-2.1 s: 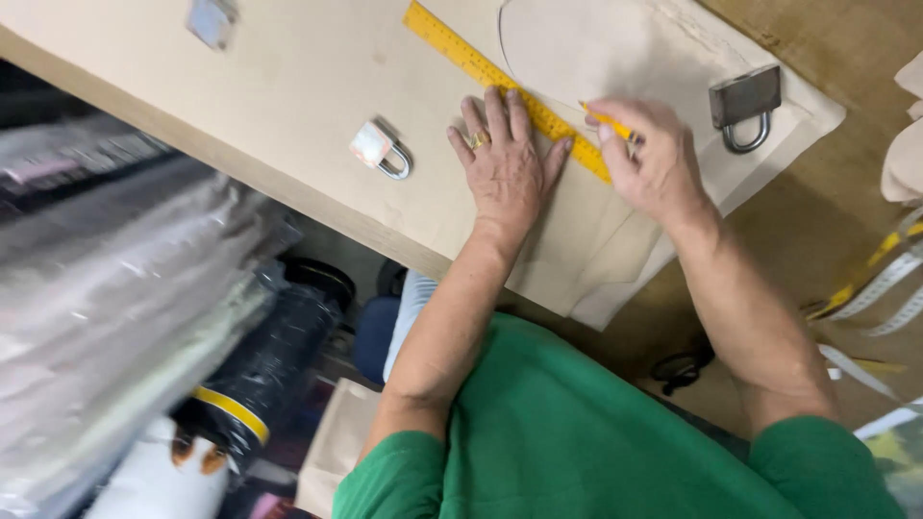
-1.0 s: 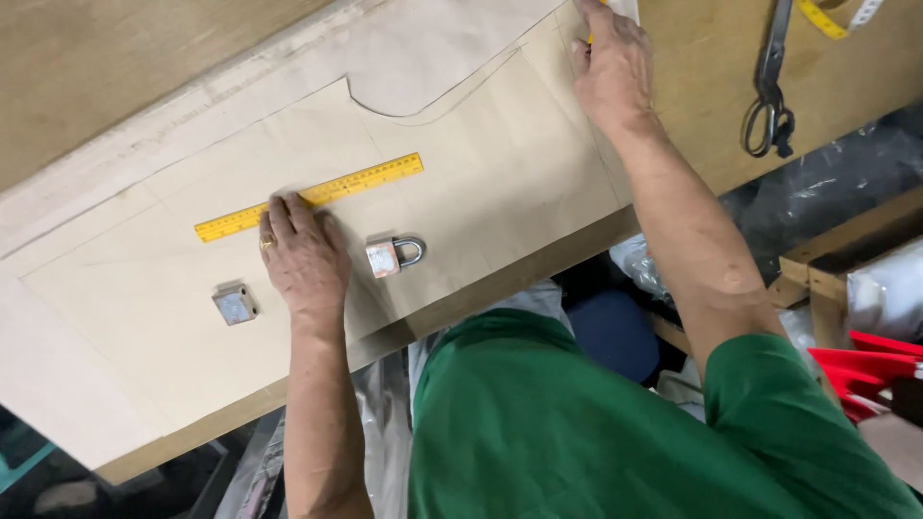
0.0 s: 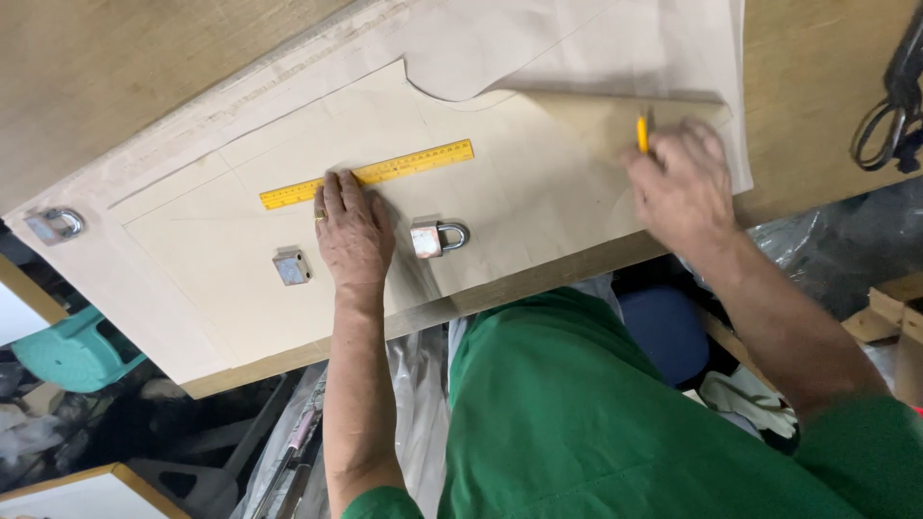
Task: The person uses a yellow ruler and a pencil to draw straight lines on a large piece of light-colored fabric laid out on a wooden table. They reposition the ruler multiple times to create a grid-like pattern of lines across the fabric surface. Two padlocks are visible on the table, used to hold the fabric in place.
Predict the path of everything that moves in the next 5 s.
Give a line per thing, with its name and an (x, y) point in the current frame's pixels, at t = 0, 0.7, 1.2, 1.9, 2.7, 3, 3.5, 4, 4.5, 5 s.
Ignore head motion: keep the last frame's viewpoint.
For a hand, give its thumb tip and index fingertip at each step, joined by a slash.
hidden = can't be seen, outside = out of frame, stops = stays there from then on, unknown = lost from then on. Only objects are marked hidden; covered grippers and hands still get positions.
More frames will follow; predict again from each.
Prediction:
yellow ruler: (366, 174) (371, 171) (359, 181) (357, 182) (323, 139) (308, 142) (285, 151) (292, 150) stops
yellow pencil: (642, 133) (600, 206) (497, 244) (290, 225) (242, 217) (244, 212) (235, 214) (241, 214) (244, 213) (249, 212)
left hand: (377, 201)/(345, 173) (374, 204)/(346, 172) (366, 219)/(343, 184) (271, 246)/(273, 229) (215, 231)/(223, 217) (219, 224)/(227, 216) (213, 226)/(225, 218) (220, 225)/(231, 218) stops
right hand: (635, 162)/(626, 159) (600, 223)/(592, 223) (496, 242)/(488, 223) (379, 192)/(445, 155) (321, 140)/(400, 102) (325, 139)/(401, 101) (302, 143)/(391, 112) (322, 143)/(400, 109) (315, 139)/(390, 107) (328, 141)/(390, 109)

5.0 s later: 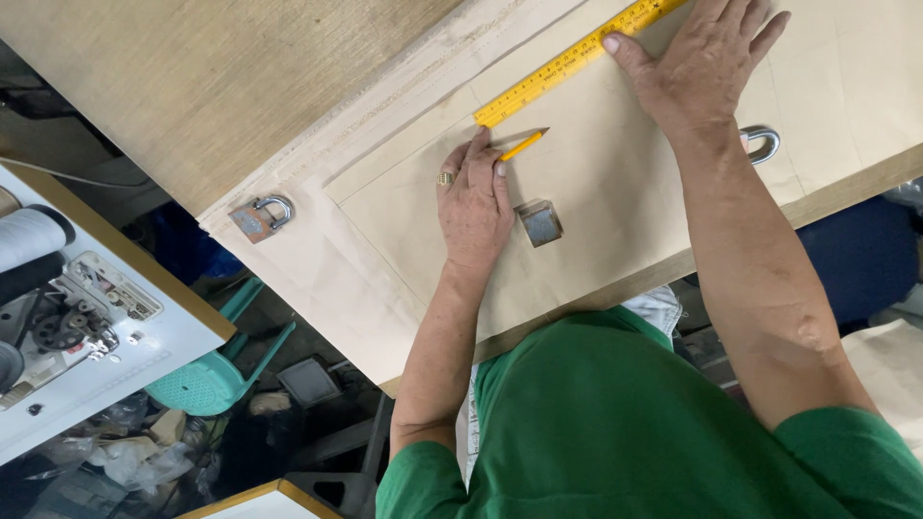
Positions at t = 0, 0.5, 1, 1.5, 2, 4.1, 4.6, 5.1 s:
yellow ruler: (591, 49) (599, 45) (641, 12) outside (650, 10) hidden (436, 157) (427, 159)
yellow pencil: (522, 146) (524, 145) (582, 20) outside outside (436, 246) (384, 254) (376, 236)
left hand: (497, 166)/(499, 157) (499, 163)/(502, 153) (541, 40)/(548, 21) outside outside (406, 264)/(412, 258) (363, 273)/(362, 261) (359, 258)/(356, 251)
right hand: (607, 38)/outside (599, 32)/outside (588, 44)/outside stops

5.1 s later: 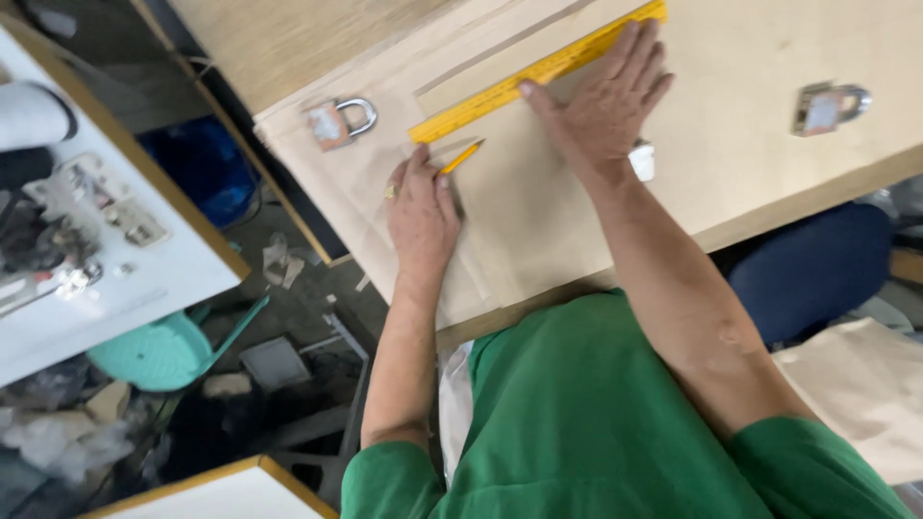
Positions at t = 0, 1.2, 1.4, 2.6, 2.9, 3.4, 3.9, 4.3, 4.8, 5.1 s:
yellow ruler: (537, 74) (539, 74) (558, 62) (523, 84) (521, 81) (620, 39) outside outside outside outside
yellow pencil: (461, 157) (454, 143) (486, 64) (461, 81) (382, 129) (474, 156) (634, 79) (649, 51) (643, 45) (641, 43)
left hand: (440, 180)/(436, 173) (433, 162)/(427, 140) (459, 86)/(463, 70) (433, 79)/(450, 84) (346, 126)/(368, 135) (450, 173)/(451, 161) (600, 89)/(601, 89) (616, 66)/(617, 62) (613, 62)/(612, 55) (607, 61)/(610, 50)
right hand: (514, 80)/(637, 25) (511, 82)/(637, 22) (510, 80)/(638, 24) (515, 86)/(616, 38) (518, 82)/(614, 35) (597, 51)/outside outside outside outside outside

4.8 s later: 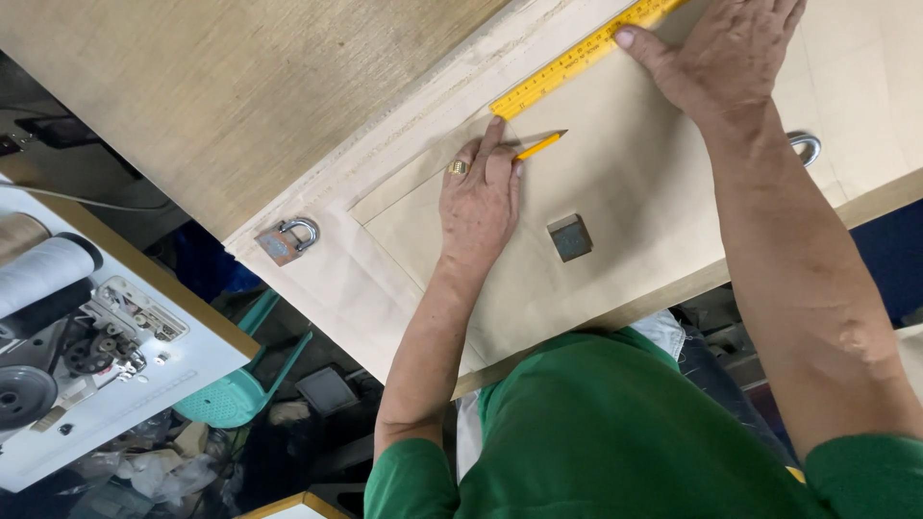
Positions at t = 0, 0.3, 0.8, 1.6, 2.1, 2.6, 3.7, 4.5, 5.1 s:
yellow ruler: (606, 42) (601, 40) (633, 15) outside outside (599, 45) (443, 160) (451, 146) (422, 180)
yellow pencil: (539, 146) (539, 143) (537, 141) outside (529, 91) (355, 233) hidden (362, 256) (348, 304)
left hand: (514, 163)/(510, 160) (512, 161)/(508, 155) (512, 154)/(508, 149) outside outside (324, 254)/(337, 237) (385, 231)/(392, 205) (330, 276)/(345, 270) (333, 335)/(336, 307)
right hand: (621, 32)/outside (620, 33)/outside (604, 30)/outside (648, 22)/outside (625, 29)/outside (605, 42)/(668, 19) (435, 157)/(534, 92) (425, 161)/(533, 90) (410, 185)/(506, 119)

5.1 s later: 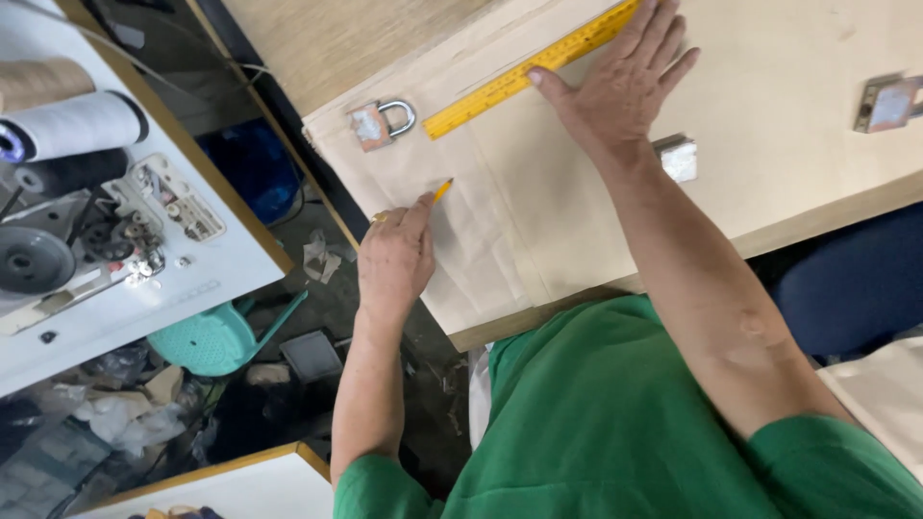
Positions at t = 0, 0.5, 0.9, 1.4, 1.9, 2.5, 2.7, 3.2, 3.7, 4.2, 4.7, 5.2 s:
yellow ruler: (542, 66) (534, 67) (533, 64) (562, 45) (564, 40) (535, 61) (534, 63) (543, 149) (508, 171) (500, 167) stops
yellow pencil: (440, 192) (446, 174) (449, 131) (534, 49) (606, 3) (436, 121) (372, 166) (447, 193) (471, 212) (470, 212) (474, 213) (442, 119)
left hand: (418, 224)/(427, 193) (424, 207)/(429, 176) (424, 169)/(430, 135) (501, 82)/(516, 48) (558, 35)/outside (360, 146)/(384, 137) (344, 194)/(360, 176) (427, 214)/(437, 196) (447, 223)/(461, 212) (446, 223)/(461, 211) (458, 221)/(469, 209) (412, 113)/(426, 113)
right hand: (527, 71)/outside (529, 68)/(657, 5) (527, 64)/(658, 2) (518, 63)/outside (563, 63)/(651, 3) (528, 66)/(652, 6) (528, 70)/(652, 2) (541, 163)/(570, 37) (522, 204)/(483, 98) (512, 202)/(471, 97) stops

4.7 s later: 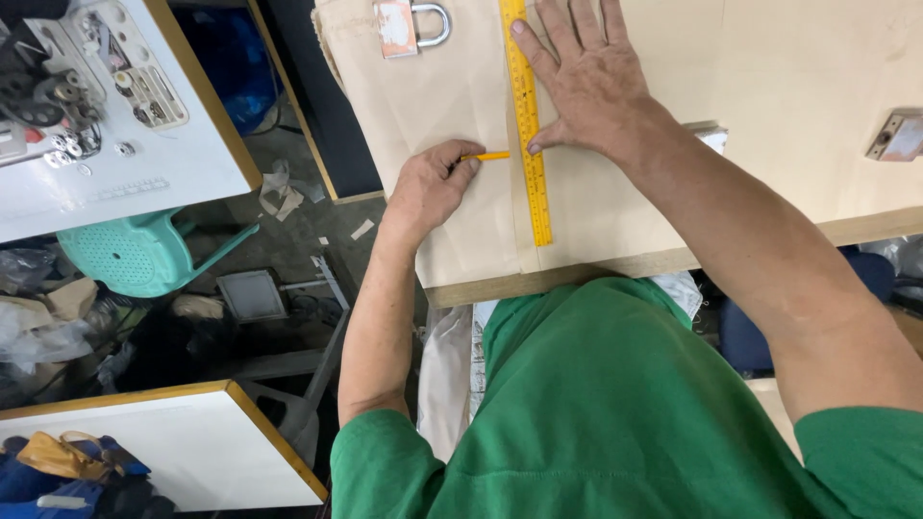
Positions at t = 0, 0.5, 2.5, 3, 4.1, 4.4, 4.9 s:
yellow ruler: (525, 115) (531, 102) (566, 239) (658, 213) outside outside outside
yellow pencil: (490, 156) (488, 34) (515, 201) (535, 312) (729, 228) (727, 179) (610, 125)
left hand: (473, 160)/(485, 151) (456, 16)/(470, 22) (506, 227)/(507, 203) (516, 320)/(521, 312) (708, 234)/(700, 234) (717, 196)/(711, 187) (595, 155)/(589, 146)
right hand: (531, 154)/(517, 22) (525, 152)/(513, 25) (541, 226)/(531, 122) unknown

